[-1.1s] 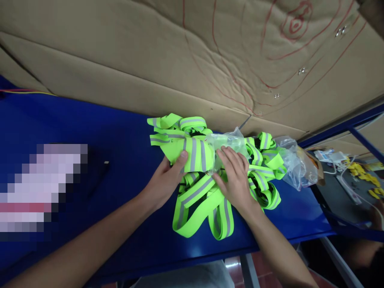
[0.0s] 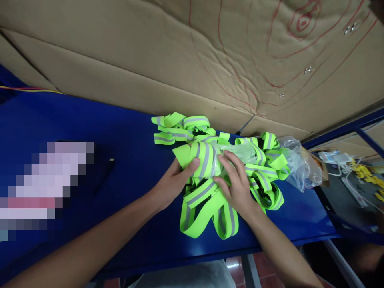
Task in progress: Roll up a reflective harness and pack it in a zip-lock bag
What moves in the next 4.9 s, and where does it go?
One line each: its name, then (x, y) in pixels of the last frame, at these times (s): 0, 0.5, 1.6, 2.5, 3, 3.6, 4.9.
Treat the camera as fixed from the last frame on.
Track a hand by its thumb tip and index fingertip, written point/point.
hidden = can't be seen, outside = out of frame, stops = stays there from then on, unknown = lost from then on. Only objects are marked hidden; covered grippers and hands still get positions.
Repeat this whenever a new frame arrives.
rolled neon green reflective harness: (199, 159) (214, 175) (215, 188) (210, 177) (209, 178) (207, 177) (205, 170)
clear zip-lock bag: (233, 155) (229, 145) (223, 152) (226, 148) (217, 139) (211, 131) (225, 143)
left hand: (198, 159)/(197, 147) (203, 183)/(222, 179) (204, 190)/(222, 185) (199, 181)/(216, 175) (202, 180)/(216, 176) (199, 180)/(205, 156) (202, 179)/(202, 159)
right hand: (212, 178)/(217, 156) (231, 176)/(235, 160) (225, 168)/(222, 170) (227, 173)/(220, 169) (214, 180)/(216, 154) (226, 176)/(222, 165) (219, 183)/(218, 180)

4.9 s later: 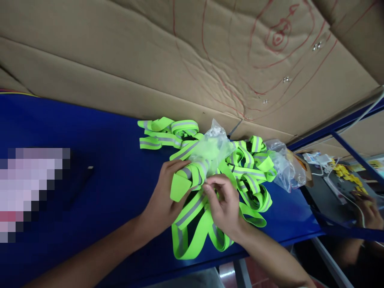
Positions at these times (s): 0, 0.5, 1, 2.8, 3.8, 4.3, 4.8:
rolled neon green reflective harness: (192, 175) (184, 164) (187, 167) (201, 172) (210, 179) (209, 181) (175, 150)
clear zip-lock bag: (212, 147) (212, 154) (211, 154) (234, 166) (213, 176) (211, 177) (170, 150)
left hand: (190, 184)/(189, 164) (182, 163)/(182, 157) (192, 174)/(194, 168) (200, 178)/(206, 178) (206, 213)/(188, 221) (194, 191)/(196, 176) (170, 154)/(162, 156)
right hand: (207, 188)/(206, 184) (200, 186)/(205, 181) (206, 183)/(206, 181) (211, 187)/(213, 159) (199, 217)/(190, 195) (201, 205)/(193, 185) (221, 179)/(193, 172)

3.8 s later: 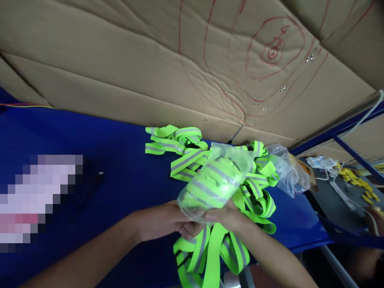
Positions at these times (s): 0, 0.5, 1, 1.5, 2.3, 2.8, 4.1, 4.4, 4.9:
rolled neon green reflective harness: (213, 184) (213, 186) (180, 156) (189, 177) (204, 215) (196, 216) (184, 215) stops
clear zip-lock bag: (216, 181) (214, 182) (176, 156) (185, 176) (202, 211) (194, 214) (184, 212) stops
left hand: (210, 217)/(192, 225) (198, 196)/(200, 181) (176, 160)/(169, 162) unknown
right hand: (203, 220)/(194, 200) (205, 209)/(197, 189) (224, 184)/(197, 177) (236, 161)/(226, 149) (221, 187)/(219, 182) (220, 187)/(218, 183) (213, 202)/(216, 193) (218, 193)/(223, 192) (215, 191)/(215, 181)

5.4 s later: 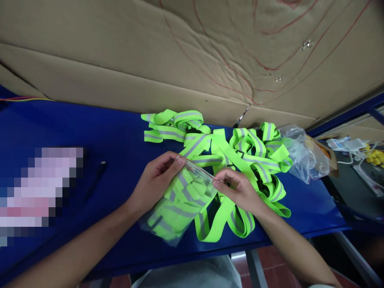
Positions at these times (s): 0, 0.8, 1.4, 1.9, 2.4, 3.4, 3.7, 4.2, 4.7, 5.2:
rolled neon green reflective harness: (179, 204) (181, 202) (183, 203) (183, 209) (184, 212) (185, 216) (187, 218) (187, 220) (187, 228) (186, 229)
clear zip-lock bag: (179, 202) (181, 200) (182, 201) (183, 207) (184, 209) (184, 215) (186, 216) (187, 219) (187, 227) (186, 227)
left hand: (188, 158)/(185, 165) (183, 157)/(180, 162) (192, 164)/(194, 164) (200, 177)/(200, 167) (200, 176)/(201, 165) (198, 174)/(204, 173) (202, 177)/(207, 174) (203, 179)/(207, 173) (205, 186)/(212, 177) (204, 186)/(210, 176)
right hand: (214, 183)/(216, 186) (218, 190)/(223, 192) (213, 188)/(219, 189) (211, 190)/(215, 191) (210, 189)/(213, 192) (209, 189)/(211, 189) (209, 188)/(214, 192) (214, 193)/(210, 189) (215, 204)/(215, 202) (210, 192)/(214, 193)

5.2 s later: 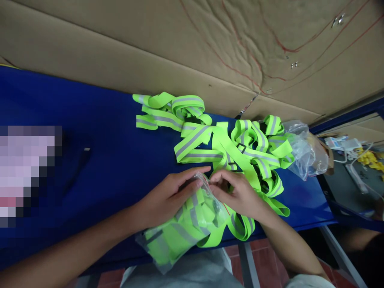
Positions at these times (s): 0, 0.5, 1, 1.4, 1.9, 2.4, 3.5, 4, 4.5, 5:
rolled neon green reflective harness: (182, 226) (186, 230) (182, 228) (181, 229) (182, 230) (180, 229) (178, 214) (206, 176) (211, 146) (70, 67)
clear zip-lock bag: (182, 224) (185, 228) (182, 226) (181, 228) (182, 229) (180, 228) (178, 211) (206, 173) (213, 143) (66, 61)
left hand: (204, 181)/(209, 170) (212, 190)/(210, 167) (206, 176)/(204, 185) (202, 177)/(198, 186) (208, 181)/(204, 186) (207, 184)/(203, 187) (196, 164)/(194, 169) (197, 190)/(194, 152) (186, 157)/(185, 146) (77, 110)/(41, 113)
right hand: (209, 188)/(212, 189) (205, 184)/(207, 180) (210, 185)/(210, 184) (204, 196)/(208, 194) (204, 195)/(210, 195) (203, 196)/(208, 194) (207, 183)/(207, 184) (239, 159)/(231, 161) (267, 152)/(241, 150) (208, 182)/(203, 182)

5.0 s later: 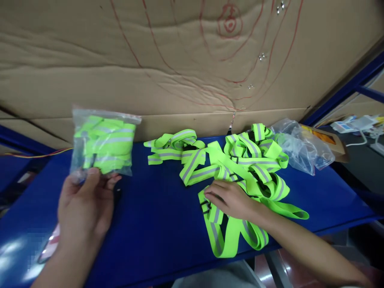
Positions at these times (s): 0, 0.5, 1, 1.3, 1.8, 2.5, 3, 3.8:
rolled neon green reflective harness: (107, 145) (128, 162) stops
clear zip-lock bag: (105, 142) (126, 164) stops
loose neon green reflective harness: (173, 146) (173, 146) (184, 141) (155, 126) (198, 179) (212, 203) (212, 203) (204, 202)
left hand: (111, 167)/(95, 174) (150, 193)/(130, 166) (177, 144)/(178, 135) (143, 110)/(130, 95) (195, 197)/(192, 176) (223, 162)/(223, 152) (224, 156)/(222, 147) (211, 138)/(211, 124)
right hand: (206, 196)/(205, 197) (206, 200)/(205, 200) (206, 200)/(205, 198) (206, 201)/(204, 199) (233, 165)/(218, 160) (233, 165)/(236, 171) (224, 145)/(212, 143) (217, 131)/(208, 119)

